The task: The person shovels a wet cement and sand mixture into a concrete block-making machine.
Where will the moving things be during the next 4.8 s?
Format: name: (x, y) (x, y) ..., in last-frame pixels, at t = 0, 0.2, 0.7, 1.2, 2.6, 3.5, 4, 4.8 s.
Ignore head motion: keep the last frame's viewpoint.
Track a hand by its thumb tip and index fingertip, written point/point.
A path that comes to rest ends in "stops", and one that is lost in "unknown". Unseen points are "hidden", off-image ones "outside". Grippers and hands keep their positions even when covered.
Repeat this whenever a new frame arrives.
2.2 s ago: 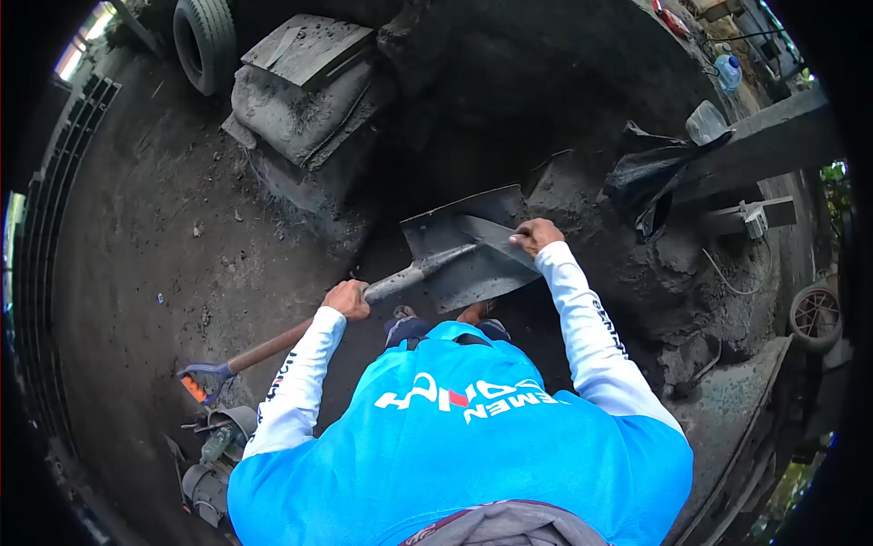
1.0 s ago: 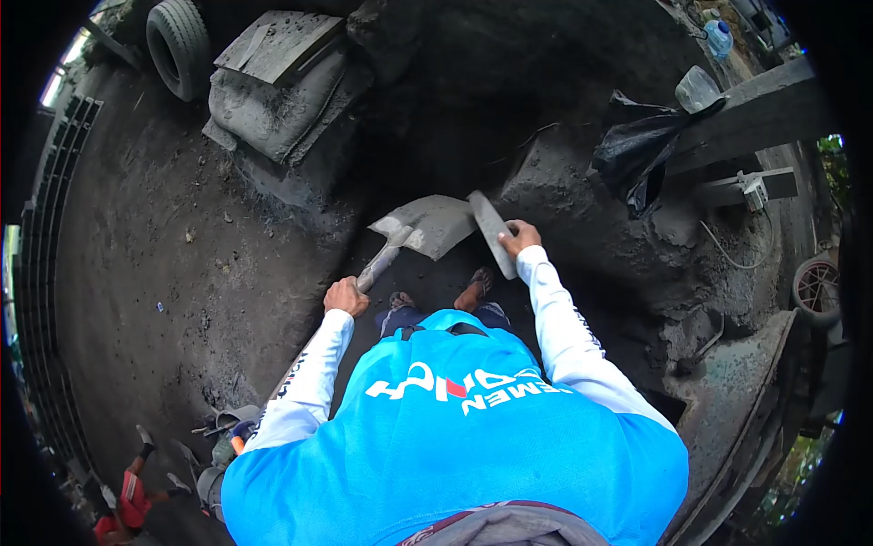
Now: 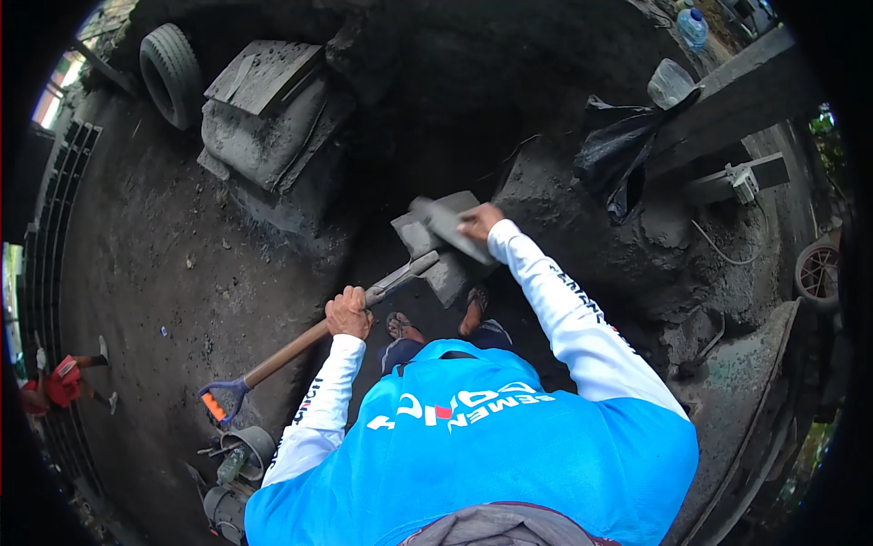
shovel with wooden shaft and blue D-grip: (366, 299) (374, 299) (322, 274) (283, 466) outside (372, 536) outside outside
flat gray scraper blade: (453, 229) (485, 261) hidden hidden hidden hidden hidden hidden
left hand: (366, 312)/(361, 300) (367, 321)/(361, 305) (332, 317)/(320, 315) (297, 448)/(305, 451) outside (359, 542)/(365, 541) outside outside
right hand: (459, 229)/(460, 216) (491, 263)/(494, 256) (615, 199)/(621, 190) (446, 286)/(450, 266) outside (379, 382)/(384, 378) (367, 498)/(368, 497) outside

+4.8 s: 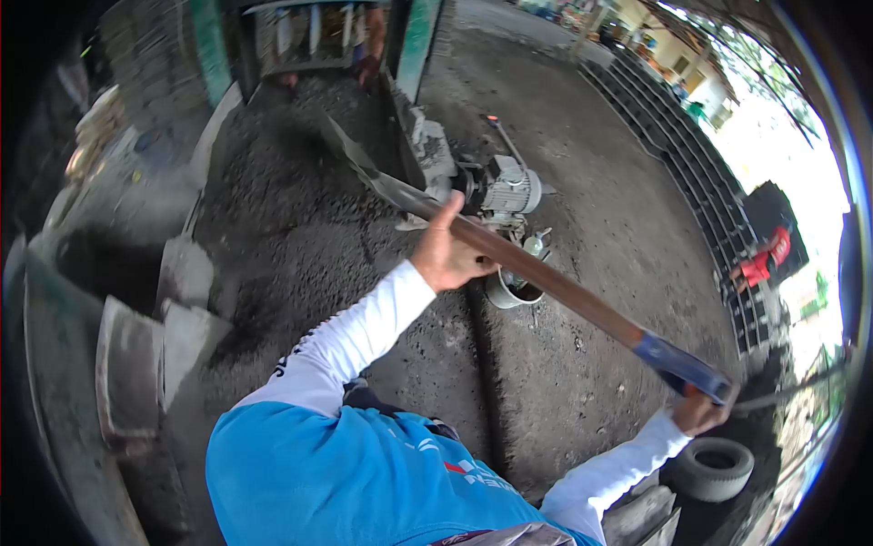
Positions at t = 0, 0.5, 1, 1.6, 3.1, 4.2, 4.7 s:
shovel with wooden shaft and blue D-grip: (498, 250) (478, 219) (336, 147) (369, 259) outside outside outside
left hand: (452, 195)/(472, 226) (396, 205)/(483, 213) (308, 132)/(320, 143) (390, 254)/(388, 260) (355, 540)/(365, 533) (277, 523)/(278, 519) outside

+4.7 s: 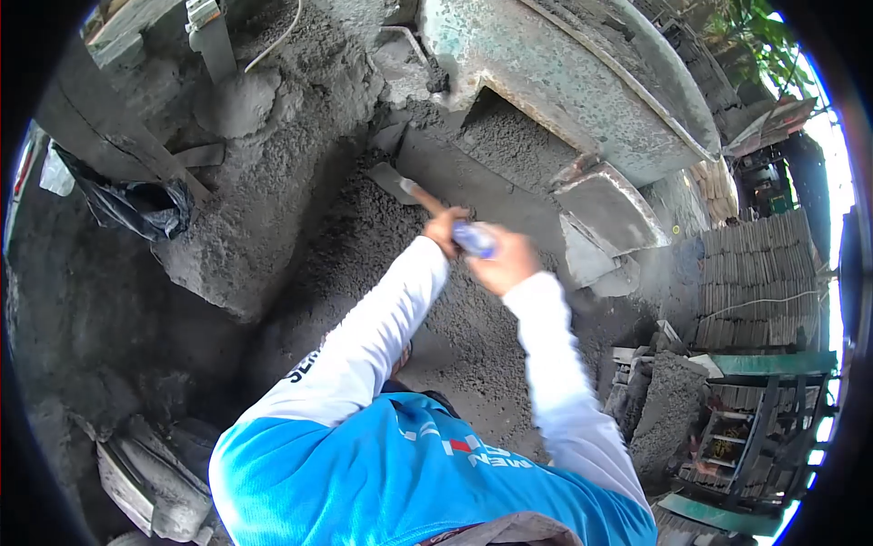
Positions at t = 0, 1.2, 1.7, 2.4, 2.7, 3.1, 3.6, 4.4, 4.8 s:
shovel with wooden shaft and blue D-grip: (431, 205) (458, 292) (400, 307) (295, 380) (325, 306) (367, 312) (572, 356) (302, 380) (326, 323)
left hand: (460, 207)/(463, 215) (462, 323)/(463, 324) (249, 350)/(272, 358) (232, 479)/(246, 486) (238, 351)/(247, 360) (262, 351)/(271, 364) (432, 308)/(432, 324) (210, 467)/(223, 470) (254, 381)/(261, 391)
right hand: (475, 259)/(475, 228) (457, 379)/(462, 352) (447, 254)/(450, 259) (306, 370)/(305, 378) (333, 306)/(333, 314) (376, 290)/(374, 299) (595, 346)/(588, 349) (302, 368)/(301, 372) (327, 308)/(326, 315)

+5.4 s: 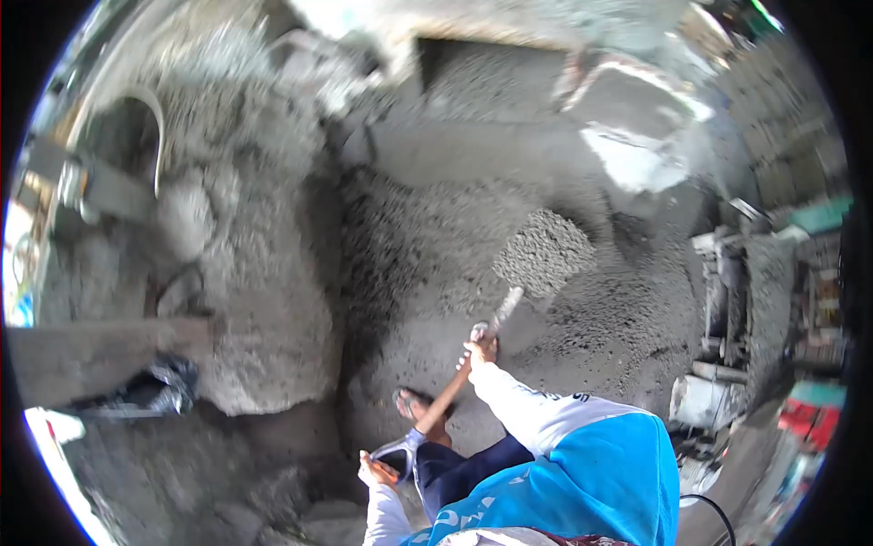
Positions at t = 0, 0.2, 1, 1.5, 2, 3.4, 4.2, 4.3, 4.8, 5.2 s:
shovel with wooden shaft and blue D-grip: (476, 355) (573, 325) (749, 346) (386, 422) (354, 388) (808, 334) (716, 358) (628, 354) (417, 441) (429, 357)
left hand: (359, 452)/(375, 464) (398, 397)/(414, 413) (584, 459)/(587, 433) (329, 521)/(340, 527) (324, 476)/(334, 482) (786, 380)/(772, 367) (486, 486)/(484, 475) (414, 457)/(426, 464) outside (368, 433)/(380, 446)
right hand: (466, 342)/(469, 346) (572, 303)/(571, 313) (753, 320)/(743, 321) (375, 423)/(377, 424) (353, 380)/(355, 383) (808, 293)/(805, 295) (715, 322)/(706, 320) (626, 313)/(622, 317) (402, 452)/(406, 454) (421, 351)/(424, 355)

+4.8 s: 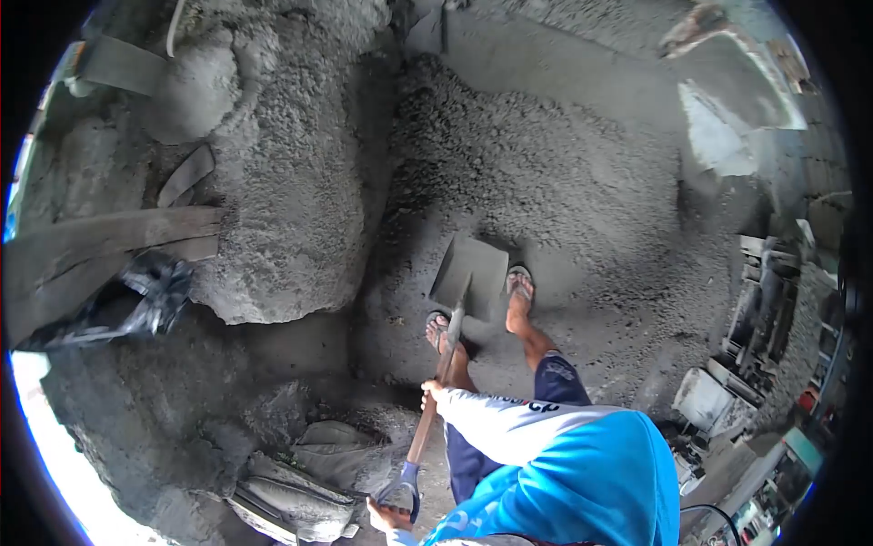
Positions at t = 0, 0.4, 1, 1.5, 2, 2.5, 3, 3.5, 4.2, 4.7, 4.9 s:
shovel with wooden shaft and blue D-grip: (441, 375) (472, 281) (596, 314) hidden (813, 391) (661, 445) (566, 393) (669, 364) (704, 237) outside (625, 6)
left hand: (366, 498)/(380, 507) (392, 362)/(402, 378) (425, 376)/(436, 389) unknown
right hand: (421, 384)/(424, 388) (460, 272)/(462, 277) (581, 300)/(580, 304) unknown

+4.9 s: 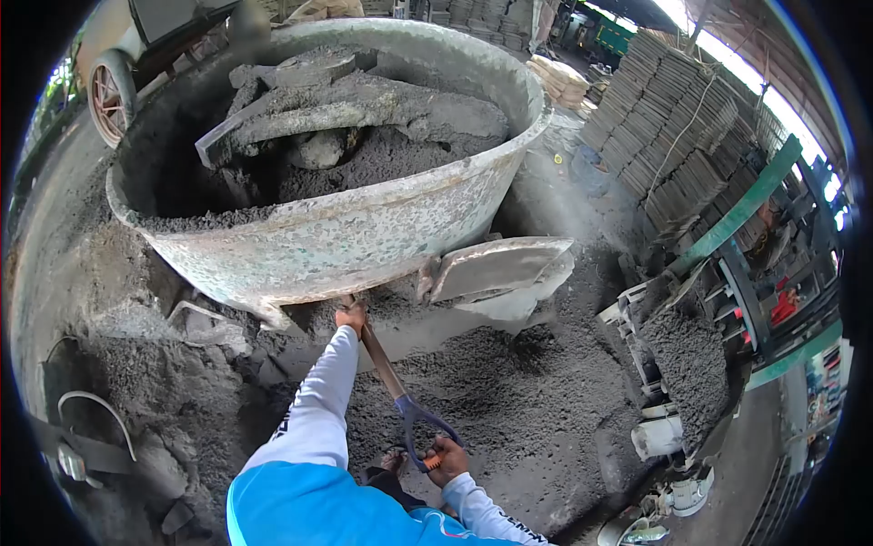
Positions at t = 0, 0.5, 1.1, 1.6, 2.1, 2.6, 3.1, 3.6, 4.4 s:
shovel with wooden shaft and blue D-grip: (366, 332) (388, 365) (456, 482) (604, 498) (715, 460) (639, 463) (538, 501) outside (594, 500)
left hand: (363, 301)/(355, 305) (394, 344)/(391, 349) (459, 464)/(456, 469) (621, 489)/(614, 492) (726, 432)/(718, 433) (664, 472)/(657, 474) (554, 468)/(541, 473) (552, 517)/(539, 516) (624, 532)/(616, 532)
right hand: (439, 438)/(439, 441) (485, 481)/(483, 482) outside outside (651, 543)/(660, 541) outside outside outside outside

